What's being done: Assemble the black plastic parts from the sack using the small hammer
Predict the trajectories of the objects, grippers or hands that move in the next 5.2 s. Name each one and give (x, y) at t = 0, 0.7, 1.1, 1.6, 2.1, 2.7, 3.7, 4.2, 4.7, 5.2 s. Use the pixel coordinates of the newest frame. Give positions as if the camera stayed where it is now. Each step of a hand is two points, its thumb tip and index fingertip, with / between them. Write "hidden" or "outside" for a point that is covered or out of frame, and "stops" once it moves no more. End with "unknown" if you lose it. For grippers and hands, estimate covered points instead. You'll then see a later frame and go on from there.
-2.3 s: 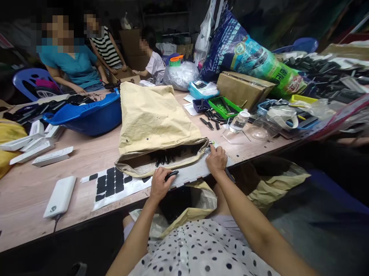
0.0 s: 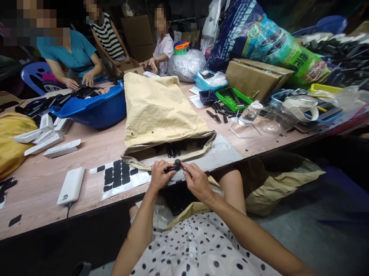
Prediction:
small hammer with black handle: (192, 177) (195, 175) (225, 156) (224, 154) (225, 155) (225, 156) (225, 155) (220, 161) (194, 178) (199, 175)
black plastic part: (171, 169) (172, 169) (172, 169) (171, 169) (177, 180) hidden hidden hidden hidden hidden
left hand: (173, 170)/(175, 167) (172, 170)/(174, 167) (173, 169)/(174, 166) (173, 170)/(173, 167) (180, 181)/(180, 179) (190, 195)/(193, 191) (175, 169)/(176, 166) stops
right hand: (185, 171)/(177, 163) (189, 169)/(181, 160) (213, 148)/(206, 142) (211, 147)/(206, 142) (211, 148)/(208, 146) (211, 147)/(208, 147) (210, 147)/(208, 147) (206, 151)/(202, 149) (183, 171)/(175, 161) (188, 167)/(181, 157)

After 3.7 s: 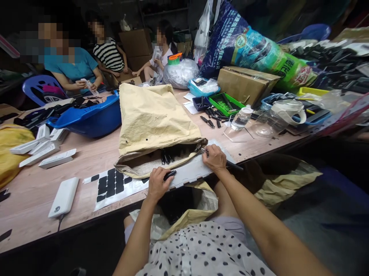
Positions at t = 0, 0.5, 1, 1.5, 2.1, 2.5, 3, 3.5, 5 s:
small hammer with black handle: (221, 159) (215, 166) (190, 184) (194, 182) (222, 157) stops
right hand: (206, 152)/(204, 152) (202, 156)/(198, 154) (178, 178)/(170, 168) (184, 173)/(177, 163) (208, 154)/(202, 150) (208, 153)/(204, 152) (208, 154)/(204, 152) (207, 154)/(204, 152) (209, 154)/(209, 153)

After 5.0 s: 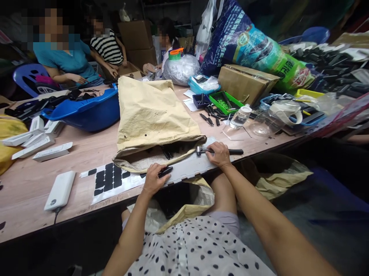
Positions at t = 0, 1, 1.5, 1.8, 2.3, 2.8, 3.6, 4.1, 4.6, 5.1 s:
small hammer with black handle: (219, 152) (187, 180) (195, 175) (215, 159) (213, 156) (213, 156) (213, 156) (213, 156) (192, 177) (196, 177)
black plastic part: (165, 172) (166, 169) (167, 169) (167, 169) (173, 184) hidden hidden hidden hidden hidden
black plastic part: hidden hidden hidden hidden hidden (165, 161) (171, 169) stops
left hand: (168, 173)/(168, 168) (168, 171)/(168, 169) (168, 171)/(168, 168) (169, 171)/(168, 168) (173, 184)/(173, 183) (168, 159)/(168, 159) (168, 172)/(169, 170) (170, 170)/(169, 167) stops
right hand: (207, 151)/(206, 150) (176, 172)/(172, 170) (187, 166)/(181, 163) (201, 155)/(197, 154) (200, 154)/(197, 153) (199, 154)/(197, 153) (200, 154)/(198, 153) (200, 153)/(198, 154) (178, 171)/(171, 169) (181, 169)/(175, 167)

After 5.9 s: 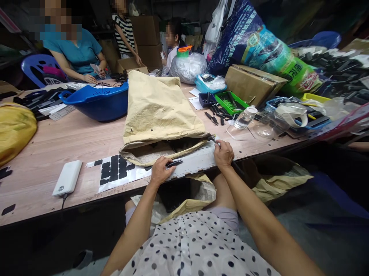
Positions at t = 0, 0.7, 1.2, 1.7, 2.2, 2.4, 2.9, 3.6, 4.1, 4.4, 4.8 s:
small hammer with black handle: (224, 153) (225, 157) (227, 154) (235, 151) stops
beige woven sack of parts: (161, 117) (161, 117) (161, 118) (162, 113) (161, 114) (163, 113) (167, 109) (165, 110) (164, 110) (164, 111) (165, 113)
black plastic part: (174, 163) (179, 194) hidden hidden hidden hidden hidden hidden hidden hidden hidden
left hand: (172, 166)/(173, 162) (179, 195)/(181, 191) (163, 144)/(163, 137) (157, 132)/(160, 132) (159, 124)/(157, 124) (182, 146)/(183, 144) (180, 151)/(182, 148) (162, 139)/(158, 130) (163, 142)/(164, 135) (168, 149)/(169, 142) (166, 156)/(164, 160)
right hand: (216, 144)/(214, 141) (213, 145)/(211, 143) (219, 145)/(218, 141) (198, 137)/(192, 131) (185, 121)/(182, 119) (184, 113)/(183, 112) (202, 119)/(202, 115) (178, 116)/(178, 112) (187, 125)/(186, 117) (191, 146)/(188, 138) (181, 156)/(181, 155)

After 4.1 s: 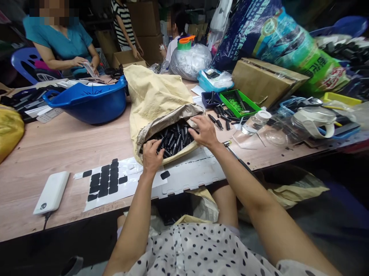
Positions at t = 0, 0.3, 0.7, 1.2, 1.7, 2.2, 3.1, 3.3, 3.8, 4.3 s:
small hammer with black handle: (242, 163) (242, 163) (242, 163) (242, 163) (242, 163) (204, 195) (196, 196) (206, 189) (232, 164) (231, 165)
black plastic part: hidden hidden hidden hidden (173, 171) (174, 171) (174, 170) (176, 170) (175, 172) (179, 204)
left hand: (160, 148)/(162, 140) (166, 156)/(167, 147) (164, 163)/(162, 168) (173, 150)/(170, 151) (172, 173)/(174, 169) (173, 173)/(173, 170) (173, 173)/(175, 170) (174, 173)/(174, 170) (174, 174)/(173, 171) (178, 205)/(179, 200)
right hand: (187, 130)/(186, 121) (191, 153)/(188, 143) (181, 164)/(180, 163) (208, 152)/(204, 149) (232, 151)/(229, 150) (193, 180)/(187, 172) (190, 182)/(181, 172) (201, 173)/(194, 163) (224, 154)/(222, 148) (224, 153)/(222, 148)

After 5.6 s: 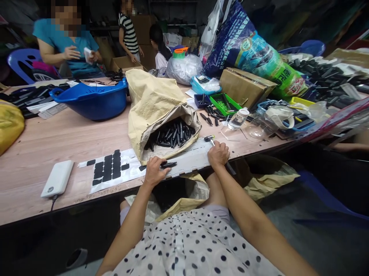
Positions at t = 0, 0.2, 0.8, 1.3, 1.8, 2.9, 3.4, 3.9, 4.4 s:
small hammer with black handle: (220, 155) (220, 153) (185, 175) (189, 176) (224, 153) (219, 152) (220, 153) (222, 153) (192, 173)
black plastic part: hidden hidden hidden hidden hidden hidden (173, 151) (169, 164) (170, 164)
left hand: (168, 167)/(167, 162) (167, 166)/(166, 164) (168, 166)/(168, 165) (168, 165)/(168, 164) (168, 166)/(167, 164) (177, 143)/(175, 142) (172, 155)/(172, 152) (169, 165)/(169, 163) (170, 166)/(171, 163)
right hand: (213, 147)/(212, 143) (215, 147)/(214, 142) (177, 170)/(170, 163) (183, 169)/(175, 162) (217, 145)/(215, 141) (214, 144)/(213, 141) (215, 144)/(213, 141) (216, 144)/(214, 140) (188, 164)/(181, 157)

